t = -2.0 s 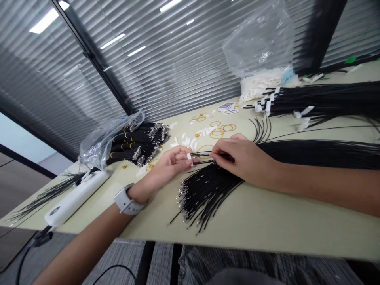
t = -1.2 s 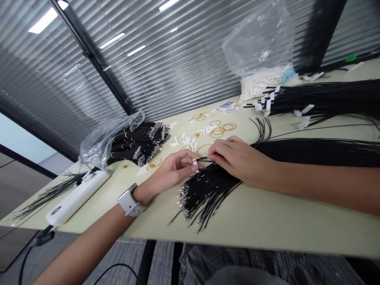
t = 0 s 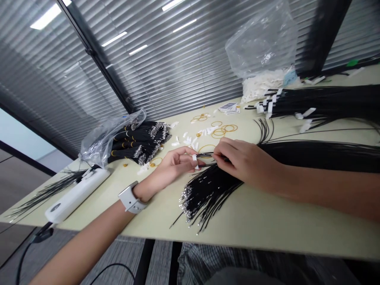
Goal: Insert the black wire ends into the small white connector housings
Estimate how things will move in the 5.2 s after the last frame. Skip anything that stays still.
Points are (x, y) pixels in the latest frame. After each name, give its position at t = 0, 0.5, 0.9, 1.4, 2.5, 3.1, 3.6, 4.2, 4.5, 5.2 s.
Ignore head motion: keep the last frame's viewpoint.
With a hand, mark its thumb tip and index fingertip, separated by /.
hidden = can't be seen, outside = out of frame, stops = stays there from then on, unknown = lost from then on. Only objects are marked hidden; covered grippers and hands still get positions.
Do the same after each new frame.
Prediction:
left hand: (198, 163)/(199, 157) (198, 162)/(199, 155) (201, 169)/(202, 162) (203, 171)/(204, 163) (200, 167)/(202, 160) (201, 169)/(203, 162) (204, 169)/(205, 161) (198, 162)/(198, 156) (199, 162)/(198, 156) (193, 160)/(192, 154)
right hand: (217, 155)/(220, 159) (219, 159)/(221, 163) (218, 158)/(220, 162) (213, 159)/(217, 164) (216, 159)/(217, 163) (214, 162)/(216, 166) (212, 159)/(214, 163) (213, 172)/(215, 177) (212, 165)/(213, 169) (219, 158)/(222, 162)

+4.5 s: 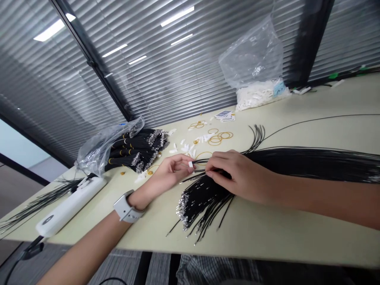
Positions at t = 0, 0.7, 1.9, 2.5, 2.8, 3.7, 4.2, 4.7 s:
right hand: (210, 172)/(211, 177) (216, 165)/(219, 169) (212, 170)/(215, 173) (213, 168)/(215, 172) (213, 168)/(215, 172) (207, 169)/(211, 173) (209, 168)/(210, 172) (208, 168)/(213, 172)

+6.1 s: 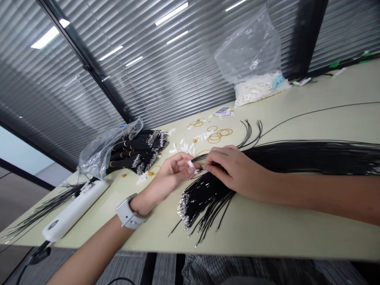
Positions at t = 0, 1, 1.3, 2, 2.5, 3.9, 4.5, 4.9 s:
left hand: (197, 170)/(194, 162) (199, 174)/(197, 165) (199, 173)/(197, 167) (200, 171)/(198, 165) (202, 174)/(201, 173) (202, 177)/(201, 172) (200, 174)/(199, 159) (201, 175)/(200, 161)

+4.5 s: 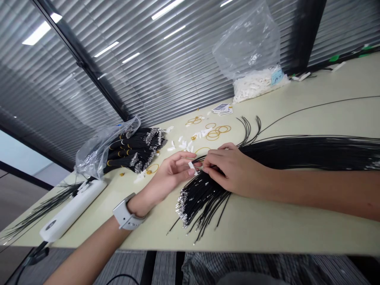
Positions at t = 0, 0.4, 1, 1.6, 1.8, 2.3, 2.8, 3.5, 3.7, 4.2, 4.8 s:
left hand: (197, 172)/(197, 157) (198, 173)/(197, 159) (198, 167)/(198, 158) (198, 169)/(196, 162) (199, 166)/(197, 164) (198, 171)/(198, 167) (196, 165)/(193, 166) (197, 167)/(195, 167) (198, 168)/(196, 168) (199, 168)/(200, 167) (198, 168)/(199, 169)
right hand: (206, 167)/(209, 172) (205, 166)/(208, 171) (204, 164)/(207, 168) (203, 166)/(207, 172) (205, 163)/(202, 163) (207, 167)/(203, 164) (207, 166)/(208, 167) (210, 165)/(209, 168) (211, 166)/(210, 168) (212, 166)/(212, 170) (218, 168)/(212, 173)

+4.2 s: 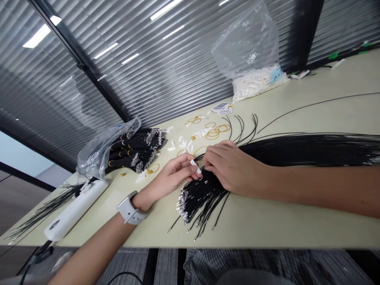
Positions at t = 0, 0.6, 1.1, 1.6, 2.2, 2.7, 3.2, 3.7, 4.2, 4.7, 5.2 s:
white connector housing with black wires: (196, 167) (196, 168) (192, 166) (193, 167) (196, 169) (190, 161) (200, 54) (184, 56) outside (270, 27) (295, 68)
left hand: (199, 167)/(200, 166) (198, 167)/(199, 168) (195, 165)/(193, 166) (196, 167)/(195, 168) (198, 172)/(200, 166) (192, 162)/(196, 160) (231, 143)/(218, 126) (214, 152)/(211, 159) (257, 167)/(238, 143) (246, 163)/(240, 144) (243, 165)/(233, 158)
right hand: (212, 165)/(212, 169) (218, 166)/(212, 171) (212, 165)/(209, 170) (211, 166)/(210, 171) (208, 168)/(207, 173) (211, 157)/(207, 149) (207, 92)/(221, 93) (195, 83)/(203, 90) (221, 10)/(224, 35) unknown

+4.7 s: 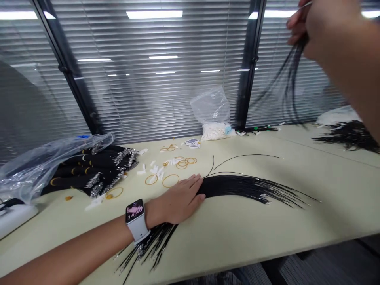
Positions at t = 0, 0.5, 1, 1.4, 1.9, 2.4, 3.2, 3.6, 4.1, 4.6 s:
white connector housing with black wires: (222, 111) (236, 133) (226, 144) (220, 153) stops
left hand: (205, 195)/(203, 178) (202, 197)/(196, 190) (196, 200)/(195, 188) (192, 206)/(192, 185) (190, 210)/(183, 192) (162, 175)/(160, 172) (161, 187)/(157, 185) (163, 193)/(163, 191) (163, 200)/(158, 194) (160, 198)/(154, 191)

